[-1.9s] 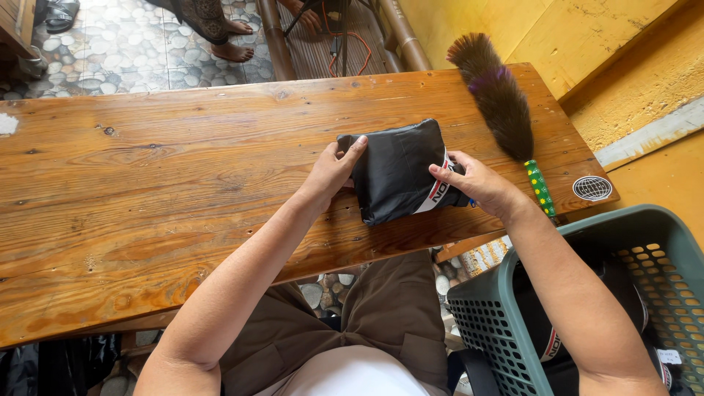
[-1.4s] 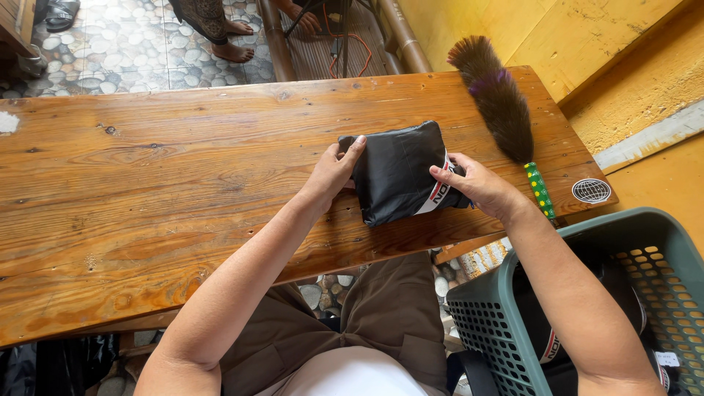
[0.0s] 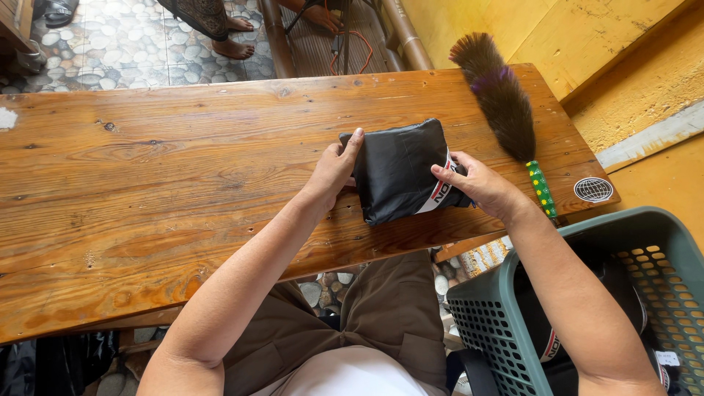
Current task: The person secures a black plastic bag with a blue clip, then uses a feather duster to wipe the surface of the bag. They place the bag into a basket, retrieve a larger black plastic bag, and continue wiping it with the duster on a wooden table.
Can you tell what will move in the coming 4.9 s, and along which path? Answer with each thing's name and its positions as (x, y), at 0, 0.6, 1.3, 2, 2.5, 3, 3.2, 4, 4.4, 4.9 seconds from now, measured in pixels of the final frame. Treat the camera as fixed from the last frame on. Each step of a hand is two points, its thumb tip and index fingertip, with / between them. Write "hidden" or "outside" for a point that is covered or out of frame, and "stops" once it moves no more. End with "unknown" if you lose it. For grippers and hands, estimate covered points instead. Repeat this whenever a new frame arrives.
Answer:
small black VISION pouch: (405, 172) (404, 172) (403, 170) (422, 164) (517, 187) outside outside outside outside outside
left hand: (364, 127)/(357, 149) (362, 128)/(357, 150) (364, 128)/(357, 152) (393, 139)/(381, 153) (489, 192)/(464, 192) (656, 257)/(624, 269) outside/(666, 325) outside/(693, 378) outside/(639, 355) outside
right hand: (435, 166)/(439, 159) (435, 167)/(439, 158) (434, 164)/(438, 155) (451, 151)/(458, 142) (522, 161)/(529, 143) outside outside outside outside (661, 372)/outside

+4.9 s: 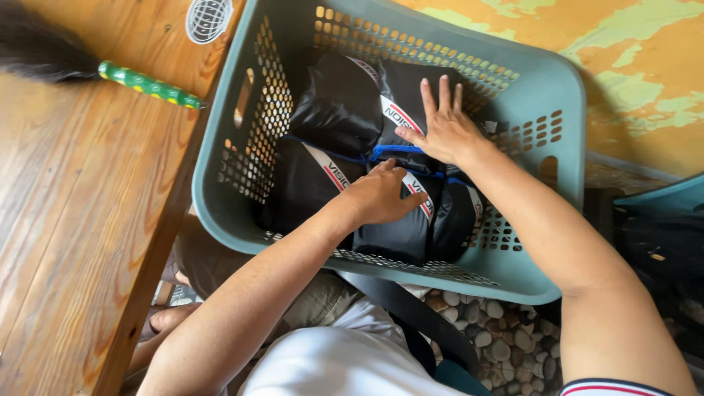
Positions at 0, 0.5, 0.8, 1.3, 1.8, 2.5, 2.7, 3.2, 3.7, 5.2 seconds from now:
small black VISION pouch: (420, 116) (364, 143) stops
left hand: (426, 194)/(401, 175) (312, 189)/(297, 162) (22, 296)/(4, 268) outside outside outside outside outside outside outside
right hand: (397, 128)/(426, 78) (334, 85)/(346, 50) (70, 190)/(38, 152) outside outside outside outside outside outside outside

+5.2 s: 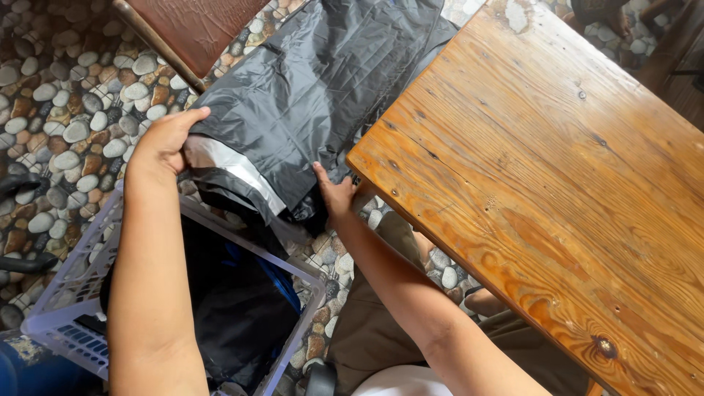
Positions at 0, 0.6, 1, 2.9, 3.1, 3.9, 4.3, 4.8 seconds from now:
large black plastic cover with silver stripe and blue patch: (319, 93) (291, 110) (299, 125) (265, 155) (297, 139) (652, 199) (581, 188) outside
left hand: (212, 110)/(212, 111) (169, 131)/(192, 123) (148, 185)/(203, 144) unknown
right hand: (312, 163)/(344, 178) (306, 178)/(314, 201) (294, 197)/(296, 208) (290, 115)/(289, 106) (394, 87)/(394, 78) outside outside outside

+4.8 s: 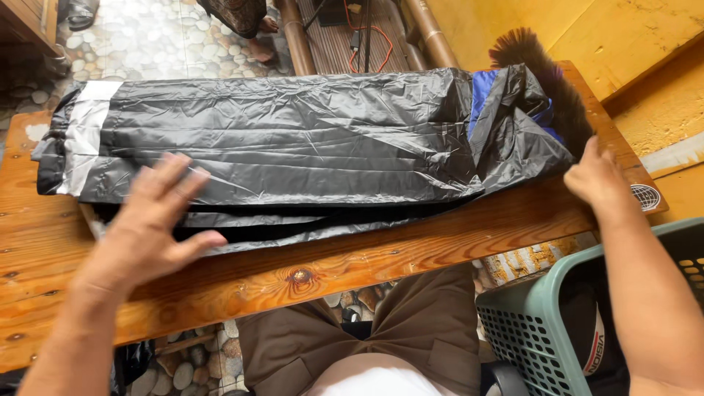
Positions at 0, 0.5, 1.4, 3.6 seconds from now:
feather duster with green handle: (565, 112) (582, 85) (252, 201) (577, 88)
large black plastic cover with silver stripe and blue patch: (303, 152) (307, 149) (318, 151) (301, 166)
left hand: (220, 243)/(215, 173) (264, 221)/(259, 204) (216, 198)/(189, 211) (99, 151)/(69, 168)
right hand: (582, 173)/(597, 136) (578, 142)/(594, 136) (328, 247)/(317, 216) (516, 91)/(559, 84)

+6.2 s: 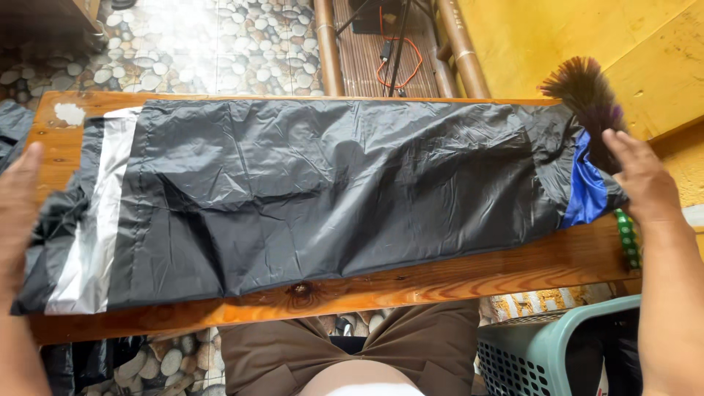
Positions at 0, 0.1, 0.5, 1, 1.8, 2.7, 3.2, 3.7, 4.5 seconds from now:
feather duster with green handle: (602, 130) (602, 130) (602, 130) (616, 146) (312, 194) (519, 187) (417, 201) (446, 185) (516, 176)
large black plastic cover with silver stripe and blue patch: (324, 196) (324, 196) (348, 184) (339, 188) (337, 178) (324, 192) (336, 184) (328, 189) (328, 193)
left hand: (31, 168)/(35, 144) outside/(25, 178) (147, 170)/(103, 142) (179, 201)/(151, 164) (163, 191)/(142, 163) (174, 205)/(169, 176) (167, 197)/(143, 170) (156, 200)/(132, 170) (158, 200)/(136, 171)
right hand: (626, 180)/(608, 133) (655, 161)/(638, 132) (457, 186)/(465, 150) (617, 215)/(643, 204) (374, 290)/(369, 232) (484, 255)/(493, 232) (381, 272)/(377, 261) (468, 246)/(464, 237) (501, 221)/(478, 228)

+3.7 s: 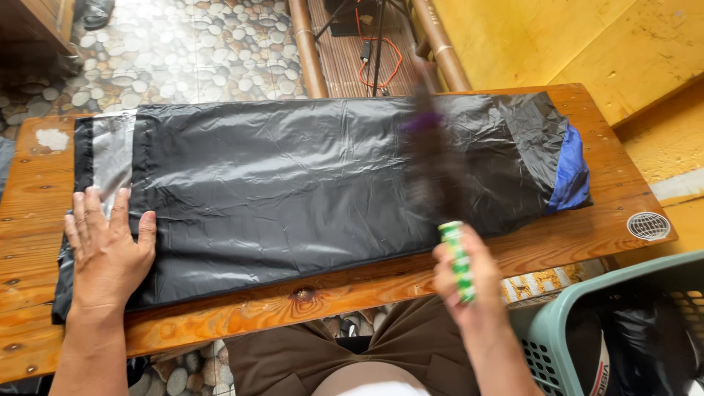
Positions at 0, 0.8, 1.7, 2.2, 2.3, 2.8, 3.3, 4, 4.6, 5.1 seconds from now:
feather duster with green handle: (438, 176) (502, 161) (622, 139) (606, 114) stops
large black plastic cover with silver stripe and blue patch: (321, 192) (321, 196) (319, 197) (339, 192) (341, 191) (342, 189) (337, 200) (319, 118) (334, 216) (321, 205)
left hand: (151, 218)/(123, 191) (153, 218)/(128, 191) (149, 174)/(76, 178) (167, 170)/(131, 188) (168, 171)/(142, 190) (149, 169)/(149, 173) (148, 172)/(146, 179) (82, 200)/(43, 169) (85, 262)/(126, 236) unknown
right hand: (464, 234)/(459, 227) (493, 207)/(472, 217) (632, 203)/(640, 201) (536, 130)/(561, 135) (534, 131)/(541, 141) (551, 133)/(542, 147) (548, 141)/(536, 142) (617, 146)/(616, 108) (590, 170)/(580, 155) (568, 148)/(571, 122)

